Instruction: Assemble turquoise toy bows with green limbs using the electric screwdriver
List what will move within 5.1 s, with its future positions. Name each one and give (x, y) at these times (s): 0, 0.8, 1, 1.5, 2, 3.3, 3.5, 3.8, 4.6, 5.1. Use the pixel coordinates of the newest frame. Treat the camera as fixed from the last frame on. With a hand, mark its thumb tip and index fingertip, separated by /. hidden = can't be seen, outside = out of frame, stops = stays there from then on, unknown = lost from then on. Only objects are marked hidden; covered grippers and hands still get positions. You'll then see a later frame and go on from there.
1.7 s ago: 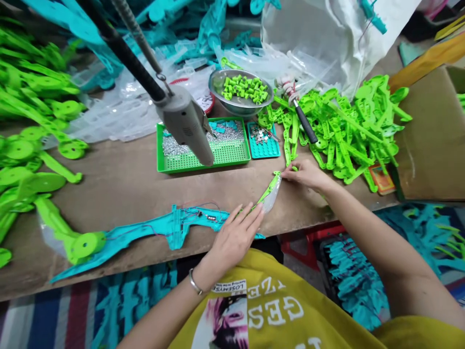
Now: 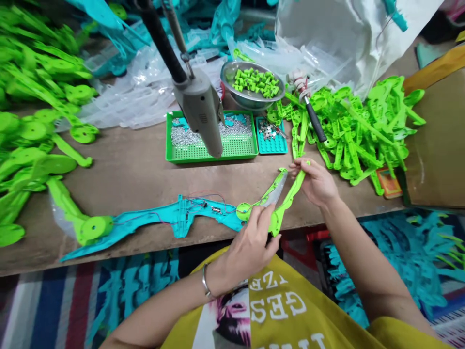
green plastic limb cover: (288, 200) (279, 208) (286, 212) hidden hidden (286, 199) (284, 203) (275, 214) (265, 197) (266, 196)
left hand: (278, 235)/(278, 205) (277, 245)/(269, 215) (282, 253)/(272, 217) (257, 226)/(252, 212) (256, 224)/(252, 211) (266, 238)/(254, 210) (271, 244)/(255, 212) (270, 244)/(261, 218) (260, 216)/(254, 197) (261, 217)/(254, 198)
right hand: (299, 163)/(300, 164) (290, 173)/(292, 172) (297, 167)/(297, 166) (262, 199)/(256, 200) (262, 199)/(258, 201) (303, 150)/(299, 155) (303, 154)/(299, 159) (295, 168)/(291, 171) (284, 168)/(284, 164) (281, 171)/(283, 167)

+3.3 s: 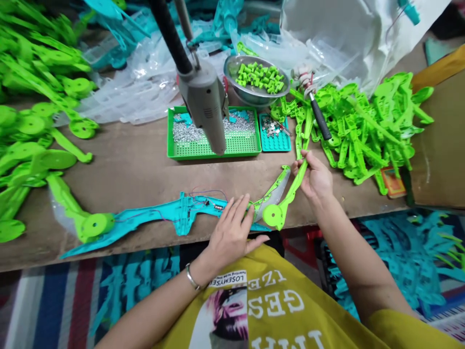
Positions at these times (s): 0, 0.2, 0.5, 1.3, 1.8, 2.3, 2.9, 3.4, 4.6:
green plastic limb cover: (288, 198) (286, 202) (278, 214) (267, 196) stops
left hand: (268, 238)/(256, 209) (273, 243)/(257, 211) (272, 244)/(263, 217) (262, 215)/(256, 196) (263, 216)/(256, 196) (263, 217)/(261, 193) (260, 216)/(261, 193) (260, 217)/(261, 194) (261, 219)/(255, 183)
right hand: (306, 149)/(302, 153) (306, 152)/(302, 157) (298, 167)/(294, 170) (287, 167)/(286, 163) (284, 170)/(285, 165) (280, 170)/(284, 167) (280, 170)/(286, 168) (282, 168)/(288, 167) (266, 193)/(271, 189)

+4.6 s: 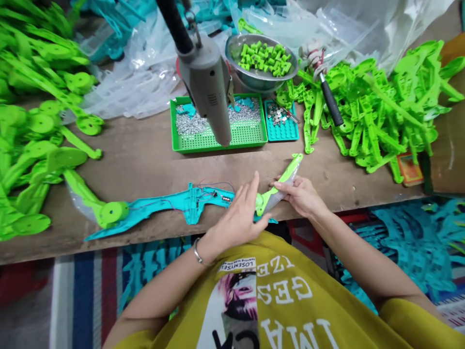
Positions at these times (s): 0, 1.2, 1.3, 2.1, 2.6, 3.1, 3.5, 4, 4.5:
green plastic limb cover: (277, 185) (280, 186) (280, 186) (275, 186) (261, 186) stops
turquoise toy bow with wiring and green limbs: (192, 202) (190, 215) (190, 215) (191, 213) (183, 202) stops
grey electric screwdriver: (208, 91) (208, 91) (208, 91) (208, 91) (208, 91) (213, 68) (244, 82) (230, 83) (224, 82)
left hand: (269, 209)/(261, 173) (264, 217)/(261, 205) (262, 215)/(261, 204) (252, 203)/(254, 199) (240, 189)/(247, 181) (260, 222)/(251, 200) (253, 213)/(249, 197) (251, 214)/(249, 198) (249, 212)/(243, 197)
right hand: (274, 183)/(278, 179) (274, 187)/(281, 179) (274, 187)/(282, 178) (251, 214)/(253, 207) (262, 162)/(274, 135) (204, 121)/(206, 88) (212, 98)/(221, 91) (203, 101)/(212, 97) (198, 101)/(210, 99)

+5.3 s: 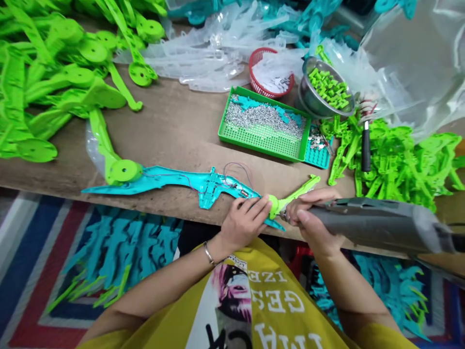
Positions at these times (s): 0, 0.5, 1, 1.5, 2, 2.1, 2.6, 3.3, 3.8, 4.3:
grey electric screwdriver: (367, 221) (356, 154) (349, 108) (347, 100) (403, 201) (394, 200) (391, 169) (361, 112) (361, 111) (394, 109)

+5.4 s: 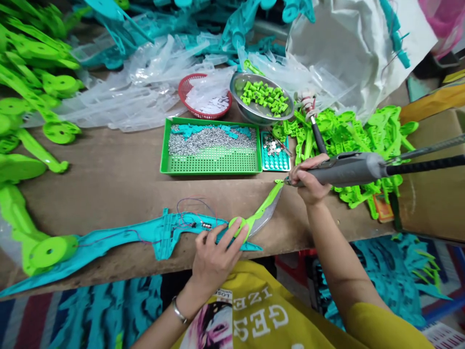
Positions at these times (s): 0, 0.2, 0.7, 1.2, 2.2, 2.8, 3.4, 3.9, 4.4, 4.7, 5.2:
green plastic limb cover: (259, 212) (259, 212) (259, 212) (259, 212) (266, 203) (278, 202) (281, 216) (272, 222) stops
turquoise toy bow with wiring and green limbs: (165, 232) (165, 232) (165, 232) (165, 232) (155, 235) (161, 232) (183, 231) (182, 240) stops
grey electric screwdriver: (341, 171) (337, 170) (326, 164) (338, 151) (258, 121) (223, 118) (232, 138) (242, 151) (224, 144) stops
left hand: (241, 242)/(248, 228) (241, 242)/(248, 227) (241, 243)/(247, 228) (238, 241)/(246, 229) (248, 226)/(243, 202) (245, 229)/(244, 203) (250, 249)/(252, 219) (261, 260)/(260, 240) (214, 231)/(214, 227) (206, 238)/(201, 229) (233, 223)/(235, 221)
right hand: (298, 172)/(306, 168) (294, 174)/(300, 167) (286, 174)/(287, 163) (292, 175)/(290, 159) (235, 171)/(243, 142) (218, 170)/(226, 139) (224, 177)/(223, 148) (230, 190)/(232, 149) (244, 228)/(240, 218) (236, 219)/(236, 212) (239, 224)/(236, 224)

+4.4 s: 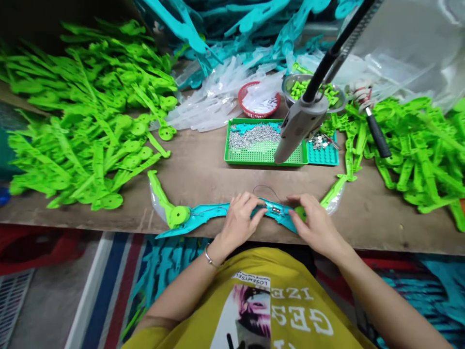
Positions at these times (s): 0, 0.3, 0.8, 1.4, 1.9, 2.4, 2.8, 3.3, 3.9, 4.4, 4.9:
turquoise bow cover shell: hidden hidden hidden hidden hidden hidden hidden hidden hidden outside (46, 69)
left hand: (265, 209)/(265, 206) (260, 212)/(257, 204) (282, 205)/(282, 205) (284, 210)/(280, 211) (285, 208)/(282, 207) (283, 207)/(285, 208) (280, 202)/(279, 204) (283, 200)/(283, 199) unknown
right hand: (292, 210)/(288, 202) (283, 203)/(282, 197) (287, 206)/(284, 207) (293, 219)/(290, 220) (292, 217)/(290, 219) (291, 216)/(289, 217) (290, 214)/(290, 217) (294, 210)/(294, 214) (316, 196)/(320, 191) (337, 109)/(335, 105) (301, 95)/(297, 92)

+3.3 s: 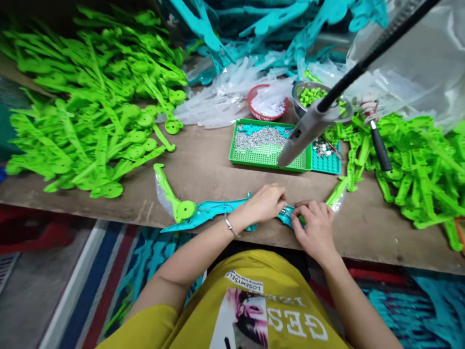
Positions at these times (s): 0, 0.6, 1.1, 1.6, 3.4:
turquoise bow cover shell: hidden hidden outside (69, 52) (219, 166)
right hand: (293, 215)/(293, 218) (317, 203)/(321, 198) (346, 119)/(343, 115) (310, 102)/(306, 98) (316, 109)/(315, 106)

